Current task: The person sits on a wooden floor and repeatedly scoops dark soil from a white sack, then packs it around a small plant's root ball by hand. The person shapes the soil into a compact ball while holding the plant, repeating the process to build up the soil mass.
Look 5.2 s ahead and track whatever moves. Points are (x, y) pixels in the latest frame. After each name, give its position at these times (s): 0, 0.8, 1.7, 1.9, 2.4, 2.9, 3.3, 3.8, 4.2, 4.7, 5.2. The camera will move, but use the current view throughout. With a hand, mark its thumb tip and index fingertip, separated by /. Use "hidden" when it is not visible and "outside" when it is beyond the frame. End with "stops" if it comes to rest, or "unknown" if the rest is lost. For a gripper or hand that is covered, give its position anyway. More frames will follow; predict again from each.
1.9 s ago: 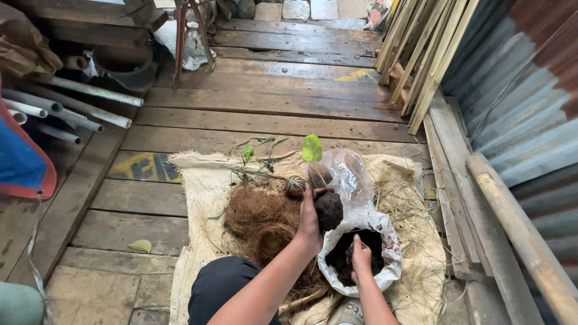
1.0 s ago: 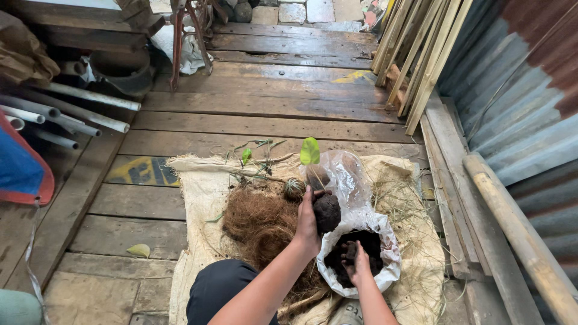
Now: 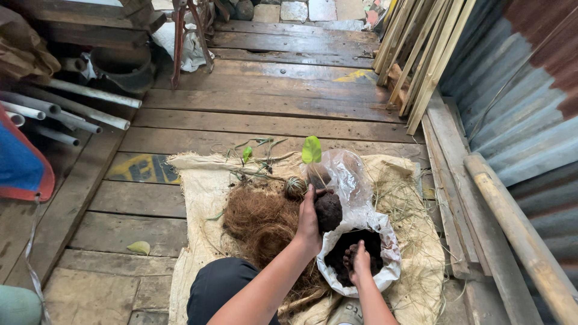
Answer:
soil ball with green-leafed seedling: (328, 211) (328, 211) (330, 211) (331, 212) (329, 213) (326, 216) (335, 224) (335, 226) (345, 225) (331, 201) (356, 181)
handful of dark soil: (351, 256) (356, 239) (387, 223) (374, 224) hidden hidden hidden hidden hidden hidden hidden
left hand: (310, 186)/(329, 192) (310, 186)/(329, 192) (313, 186)/(333, 192) (313, 187)/(333, 194) (311, 193)/(328, 198) (317, 200)/(330, 199) (323, 202)/(329, 198) (312, 203)/(343, 206) (341, 205)/(349, 206) (323, 179)/(327, 176) (331, 180)/(350, 151)
right hand: (362, 237)/(351, 245) (359, 222)/(350, 222) (408, 204)/(390, 213) (397, 202)/(380, 209) (346, 200)/(346, 188) (362, 199)/(349, 171) (401, 202)/(380, 176) (393, 204)/(386, 187) (393, 204)/(381, 179) (376, 186)/(358, 170) (341, 178)/(357, 157)

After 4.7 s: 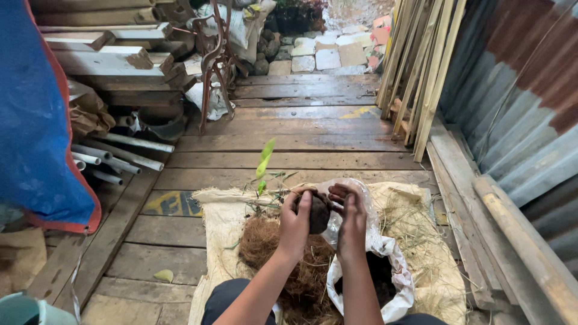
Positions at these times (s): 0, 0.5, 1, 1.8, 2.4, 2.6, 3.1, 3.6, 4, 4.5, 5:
soil ball with green-leafed seedling: (316, 212) (334, 193) (316, 210) (330, 211) (314, 206) (313, 207) (316, 205) (312, 206) (313, 206) (306, 202) (305, 200)
left hand: (306, 193)/(313, 193) (308, 191)/(328, 170) (283, 186)/(307, 178) (313, 197)/(330, 196) (299, 193)/(315, 190) (302, 199)/(313, 192) (311, 206)/(318, 192) (307, 207)/(314, 190) (307, 201)/(311, 189) (296, 196)/(309, 187) (292, 195)/(307, 183)
right hand: (349, 196)/(338, 186) (322, 192)/(337, 175) (308, 208)/(306, 196) (356, 184)/(349, 179) (328, 197)/(322, 186) (303, 215)/(314, 187) (322, 210)/(323, 185) (307, 218)/(326, 179) (313, 206)/(330, 174) (311, 207)/(307, 186) (315, 205)/(306, 185)

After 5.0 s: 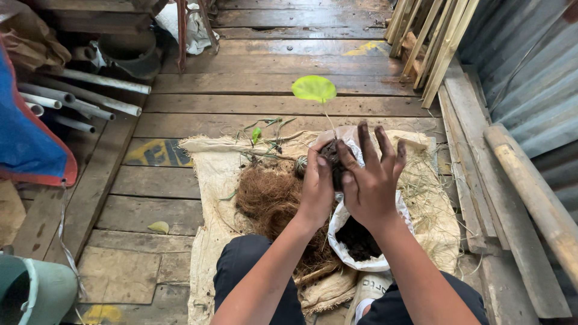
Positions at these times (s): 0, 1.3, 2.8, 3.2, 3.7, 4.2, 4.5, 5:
soil ball with green-leafed seedling: (335, 163) (350, 166) (350, 168) (348, 165) (371, 169) (379, 173) (373, 166) (357, 166)
left hand: (321, 157)/(333, 140) (360, 186)/(347, 145) (366, 186)/(328, 148) (364, 176)/(337, 147) (372, 196)/(366, 153) (373, 199)/(369, 157) (365, 184)/(344, 144) (343, 176)/(339, 149)
right hand: (348, 169)/(337, 143) (375, 166)/(358, 131) (380, 158)/(343, 145) (369, 161)/(355, 145) (400, 154)/(370, 137) (385, 160)/(380, 151) (390, 159)/(382, 139) (366, 166)/(372, 142)

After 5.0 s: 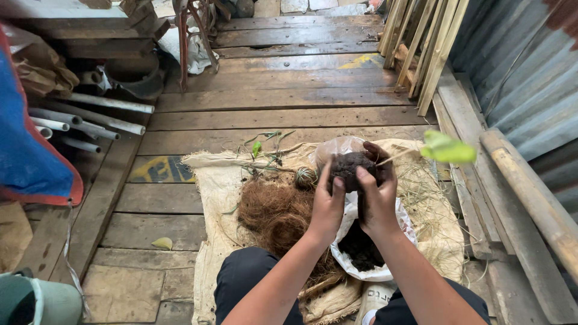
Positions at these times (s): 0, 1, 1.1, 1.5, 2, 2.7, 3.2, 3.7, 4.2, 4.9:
soil ball with green-leafed seedling: (352, 171) (371, 185) (369, 186) (359, 172) (384, 169) (388, 175) (354, 188) (343, 194) (339, 195) (348, 186)
left hand: (339, 180)/(335, 155) (366, 211)/(342, 205) (365, 212)/(343, 209) (344, 185)/(336, 198) (345, 185)/(337, 195) (343, 182)/(342, 166) (337, 197)/(349, 165) (340, 185)/(342, 174) (343, 190)/(340, 180) (354, 183)/(348, 168)
right hand: (360, 171)/(366, 148) (376, 177)/(369, 163) (373, 177)/(365, 165) (375, 178)/(366, 150) (424, 150)/(385, 145) (411, 159)/(389, 152) (387, 183)/(367, 155) (371, 179)/(361, 154) (363, 186)/(355, 156) (385, 156)/(381, 136)

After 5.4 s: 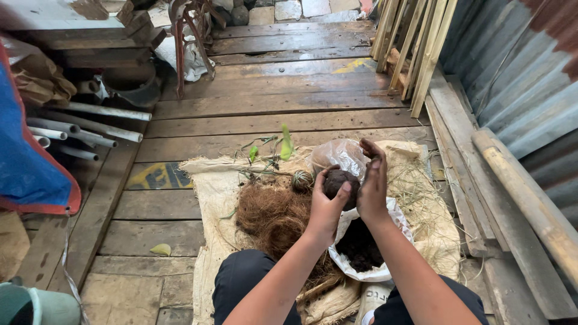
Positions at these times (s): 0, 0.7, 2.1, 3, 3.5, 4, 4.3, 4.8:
soil ball with green-leafed seedling: (340, 189) (334, 201) (333, 201) (332, 197) (327, 192) (327, 194) (316, 183) (304, 183)
left hand: (349, 183)/(337, 169) (291, 175)/(336, 181) (305, 177)/(331, 184) (298, 174)/(331, 178) (314, 173)/(325, 167) (317, 176)/(328, 171) (297, 164)/(315, 162) (271, 167)/(307, 162)
right hand: (380, 158)/(366, 143) (372, 182)/(357, 150) (360, 174)/(350, 159) (371, 167)/(343, 163) (343, 170)/(340, 168) (372, 156)/(373, 159) (392, 150)/(396, 143) (340, 182)/(337, 176)

